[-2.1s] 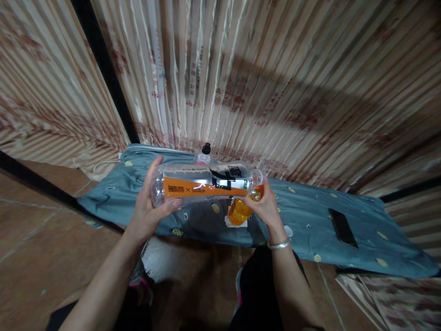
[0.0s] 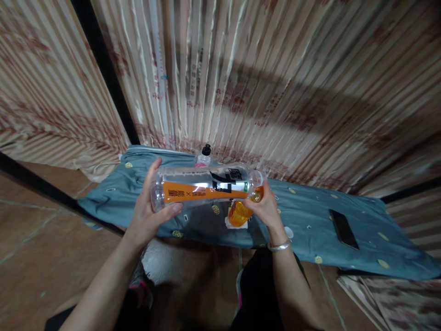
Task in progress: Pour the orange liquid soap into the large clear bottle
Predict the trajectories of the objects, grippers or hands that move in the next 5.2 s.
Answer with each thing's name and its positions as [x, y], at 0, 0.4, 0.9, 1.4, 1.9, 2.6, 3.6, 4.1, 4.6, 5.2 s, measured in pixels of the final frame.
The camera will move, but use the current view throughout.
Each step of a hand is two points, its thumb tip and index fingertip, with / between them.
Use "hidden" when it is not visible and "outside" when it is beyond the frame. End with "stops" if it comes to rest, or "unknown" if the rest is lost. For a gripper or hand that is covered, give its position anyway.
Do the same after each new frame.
left hand: [181, 202]/[159, 159] [182, 202]/[157, 159] [181, 202]/[163, 168] [180, 201]/[165, 172] [179, 201]/[166, 170] [181, 199]/[168, 169] [181, 199]/[166, 170] [179, 198]/[167, 169] [178, 196]/[168, 168] [178, 197]/[168, 173]

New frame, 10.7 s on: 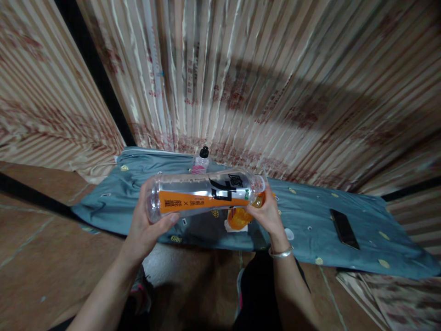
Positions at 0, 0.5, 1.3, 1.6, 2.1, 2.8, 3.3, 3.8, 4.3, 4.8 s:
left hand: [180, 211]/[164, 177] [181, 210]/[164, 177] [180, 210]/[164, 178] [180, 211]/[164, 178] [179, 210]/[165, 178] [181, 211]/[166, 179] [180, 209]/[166, 178] [180, 210]/[162, 176] [189, 216]/[170, 178] [185, 214]/[169, 177]

